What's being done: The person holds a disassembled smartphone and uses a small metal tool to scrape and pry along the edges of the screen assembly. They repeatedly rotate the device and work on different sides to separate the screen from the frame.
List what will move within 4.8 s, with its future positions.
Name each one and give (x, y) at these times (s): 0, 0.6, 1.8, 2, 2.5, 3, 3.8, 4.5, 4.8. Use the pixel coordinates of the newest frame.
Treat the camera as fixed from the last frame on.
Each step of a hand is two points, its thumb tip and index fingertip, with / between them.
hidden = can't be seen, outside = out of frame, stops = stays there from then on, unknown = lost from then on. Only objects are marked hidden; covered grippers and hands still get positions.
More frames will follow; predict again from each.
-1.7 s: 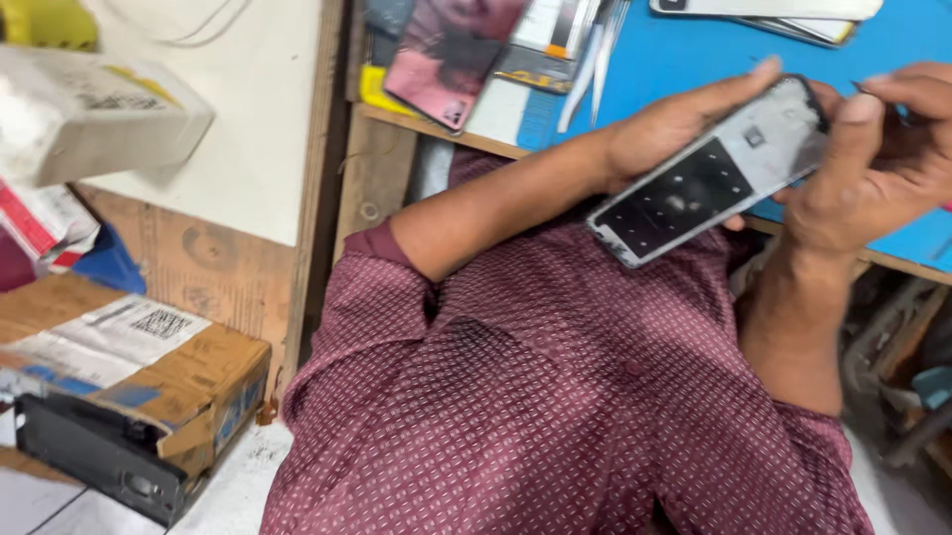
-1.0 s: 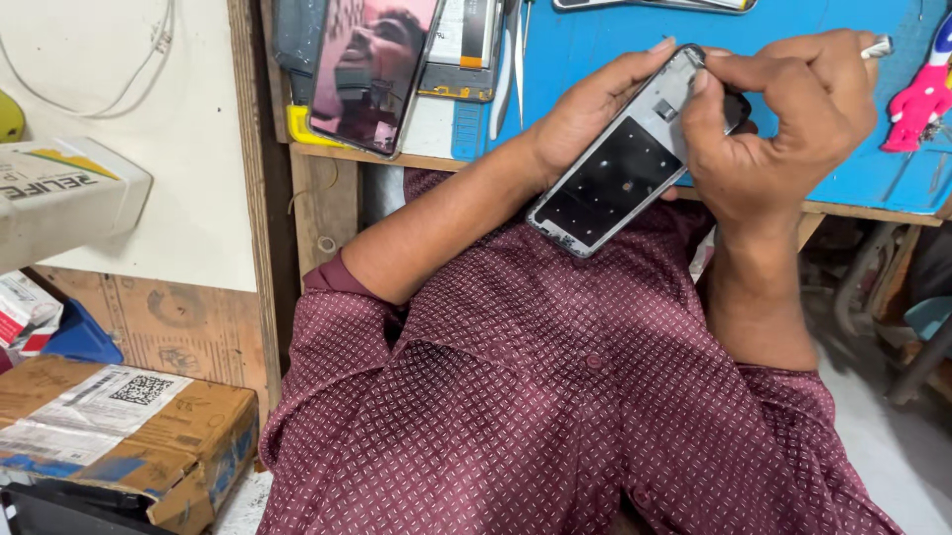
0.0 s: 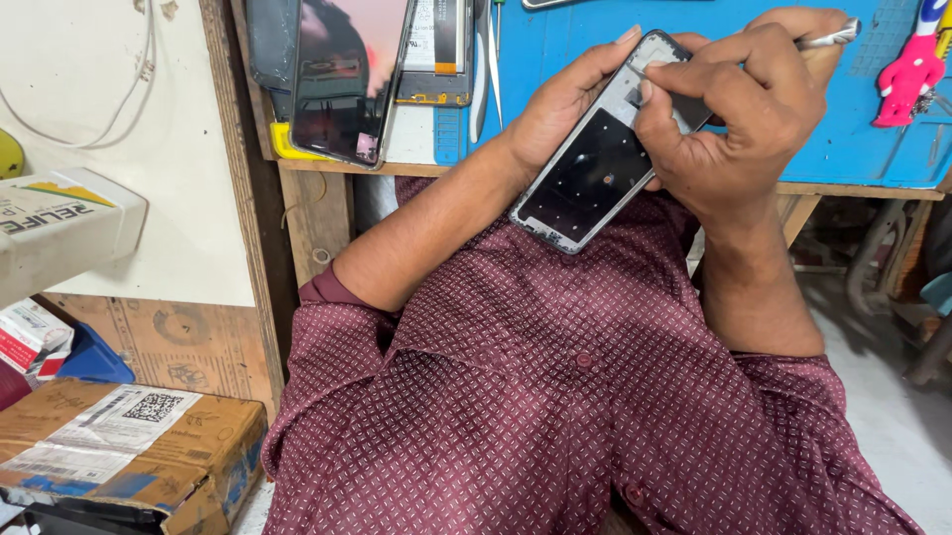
small metal scraping tool: (747, 52) (747, 39) (742, 36) (741, 37) (744, 38) (744, 36) (751, 38) (728, 52) (733, 40)
right hand: (642, 82)/(659, 75) (657, 81)/(672, 75) (656, 80)/(672, 77) (655, 79)/(673, 76) (656, 77)/(671, 76) (668, 77)/(679, 67) (677, 72)/(688, 69) (636, 99)/(651, 91) (658, 82)/(670, 75)

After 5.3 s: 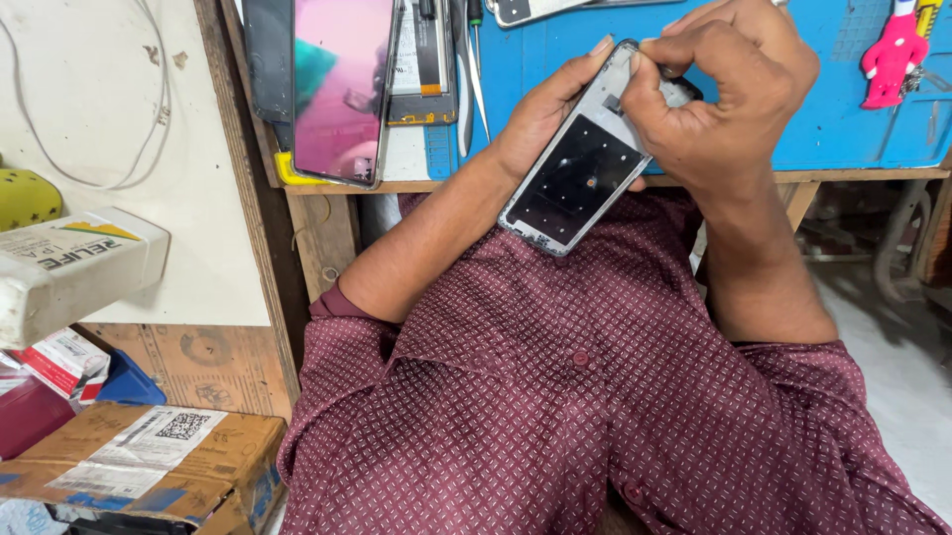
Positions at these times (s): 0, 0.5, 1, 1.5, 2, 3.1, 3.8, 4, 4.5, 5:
disassembled smartphone frame: (592, 150) (596, 150) (624, 81) (629, 91) (626, 96) (624, 107) (618, 106) (627, 99) (631, 89) (624, 91)
small metal scraping tool: (707, 24) (698, 37) (689, 23) (641, 42) (639, 40) hidden hidden hidden outside (708, 1)
left hand: (593, 44)/(654, 80) (599, 30)/(640, 75) (537, 11)/outside (523, 8)/(632, 3) (536, 14)/(622, 13) (525, 19)/(625, 14) (516, 20)/(620, 23) (532, 13)/(621, 11) outside (536, 3)/outside
right hand: (650, 66)/(662, 56) (616, 74)/(634, 71) (618, 61)/(632, 49) (574, 79)/(580, 61) (574, 76)/(575, 62) (650, 32)/(650, 34) (648, 27)/(655, 35) (645, 27)/(650, 36) (662, 24)/(664, 12) (626, 41)/(637, 34)

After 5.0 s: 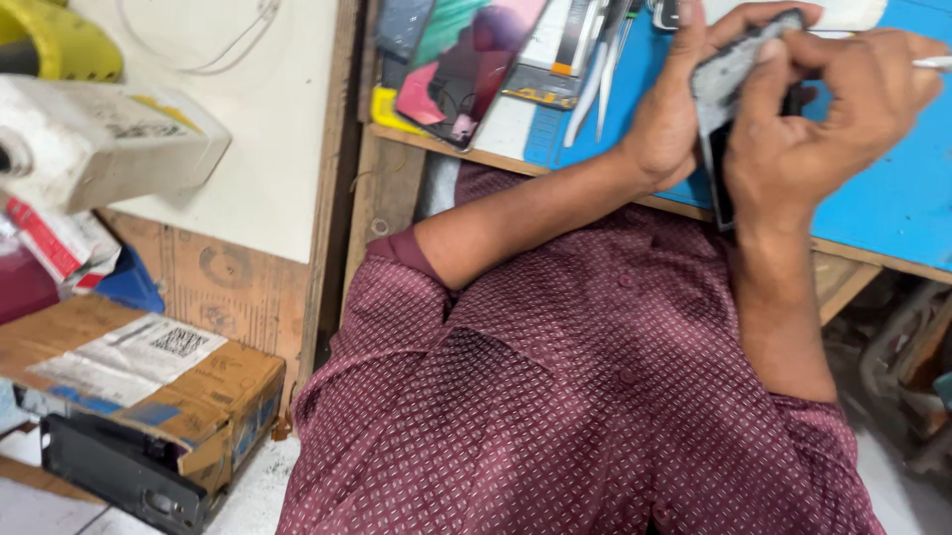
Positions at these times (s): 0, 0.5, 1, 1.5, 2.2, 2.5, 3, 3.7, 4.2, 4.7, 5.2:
small metal scraping tool: (870, 53) (788, 71) (803, 74) (795, 80) (810, 74) (830, 69) (801, 83) (887, 46) (881, 49) (874, 54) (795, 76)
left hand: (677, 6)/(784, 34) (672, 5)/(776, 38) (659, 12)/(768, 28) (658, 14)/(768, 26) (651, 11)/(779, 34) (659, 12)/(794, 46) (653, 10)/(791, 35) stops
right hand: (768, 69)/(782, 65) (700, 93)/(706, 73) (710, 98)/(722, 84) (716, 110)/(714, 95) (714, 96)/(727, 85) (733, 85)/(751, 81) (708, 95)/(726, 91) (805, 35)/(821, 49) (798, 38)/(813, 58) (776, 45)/(796, 59) (698, 88)/(716, 86)

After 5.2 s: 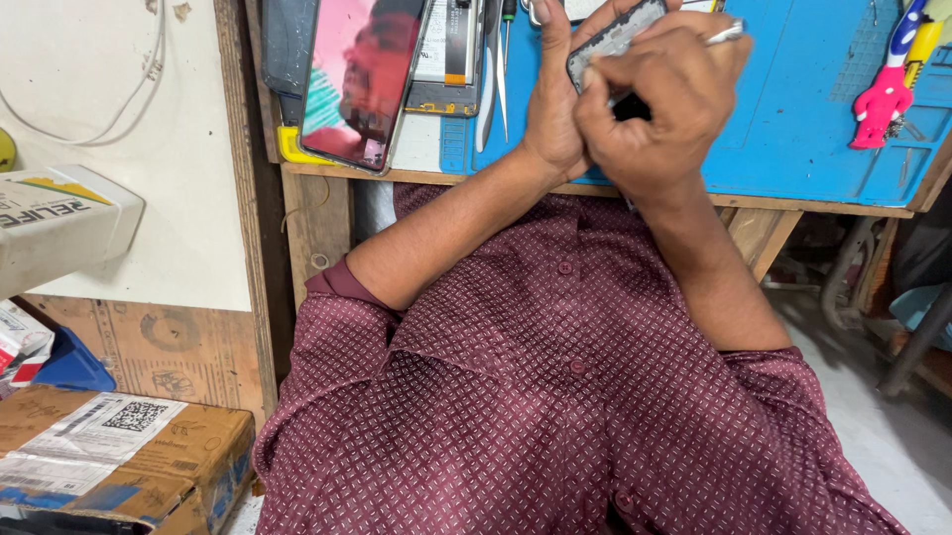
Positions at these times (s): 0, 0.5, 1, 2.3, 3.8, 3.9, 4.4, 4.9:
disassembled smartphone frame: (628, 101) (628, 101) (629, 105) (628, 115) (708, 78) (708, 73) (702, 72) (699, 61)
small metal scraping tool: (669, 51) (663, 49) (664, 55) (736, 9) (815, 89) (702, 91) (667, 73) (659, 67)
left hand: (531, 11)/(651, 11) (537, 13)/outside (534, 12)/(670, 19) (536, 12)/(664, 20) (642, 33)/(726, 45) (639, 36)/(709, 42) (631, 33)/(702, 54) (623, 26)/(700, 27)
right hand: (586, 76)/(601, 72) (587, 83)/(598, 75) (584, 85)/(598, 81) (666, 20)/(683, 33) (700, 116)/(713, 108) (624, 127)/(628, 119) (600, 113)/(598, 97) (590, 96)/(594, 89)

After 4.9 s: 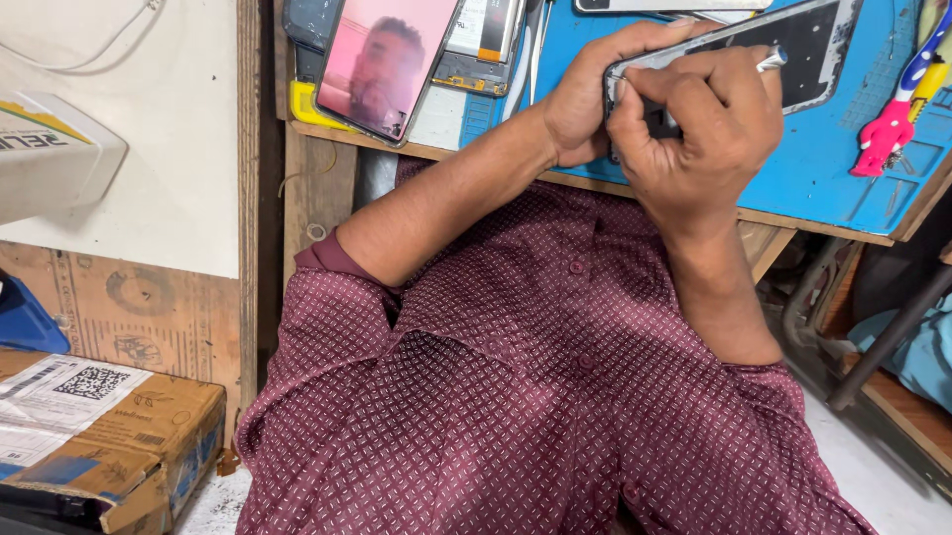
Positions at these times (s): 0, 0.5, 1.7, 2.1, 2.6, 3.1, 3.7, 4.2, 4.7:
disassembled smartphone frame: (729, 71) (723, 70) (711, 80) (715, 71) (714, 73) (706, 86) (705, 82) (705, 92) (715, 125)
small metal scraping tool: (702, 68) (684, 71) (781, 5) (854, 35) (829, 53) (788, 51) (785, 49) hidden hidden
left hand: (664, 26)/(730, 39) (662, 23)/(727, 38) (654, 32)/(726, 25) (646, 29)/(727, 7) (653, 28)/(730, 14) (666, 30)/(722, 23) (672, 33)/(725, 22) (679, 48)/(735, 28) (701, 65)/(737, 19)
right hand: (627, 89)/(636, 82) (616, 104)/(623, 90) (760, 19)/(777, 28) (785, 36)/(800, 29) (743, 70)/(757, 54) (697, 82)/(715, 68) (693, 82)/(710, 71) (735, 82)/(745, 66) unknown

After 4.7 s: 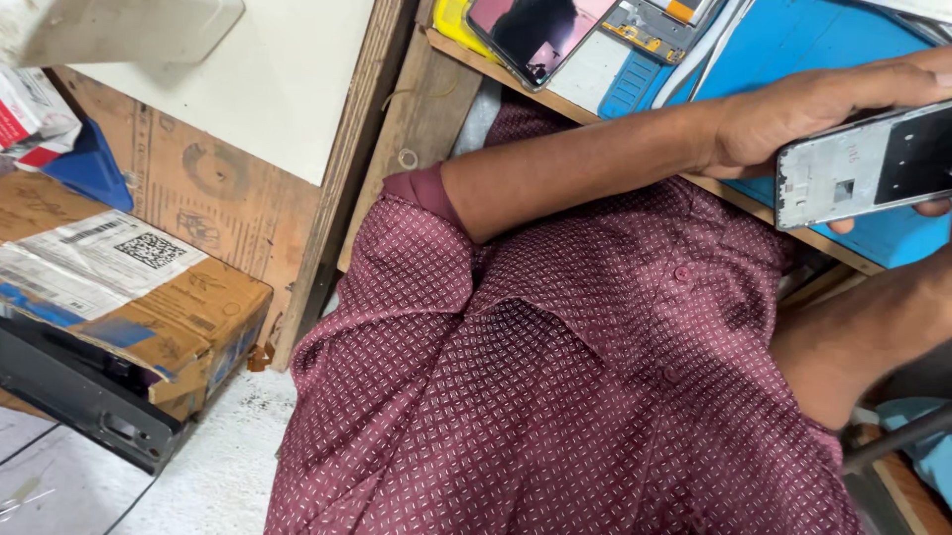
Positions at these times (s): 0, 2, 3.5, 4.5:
disassembled smartphone frame: (885, 160) (926, 133) (897, 99) (916, 126)
left hand: (906, 88)/outside (918, 75)/outside (865, 50)/outside (918, 88)/outside

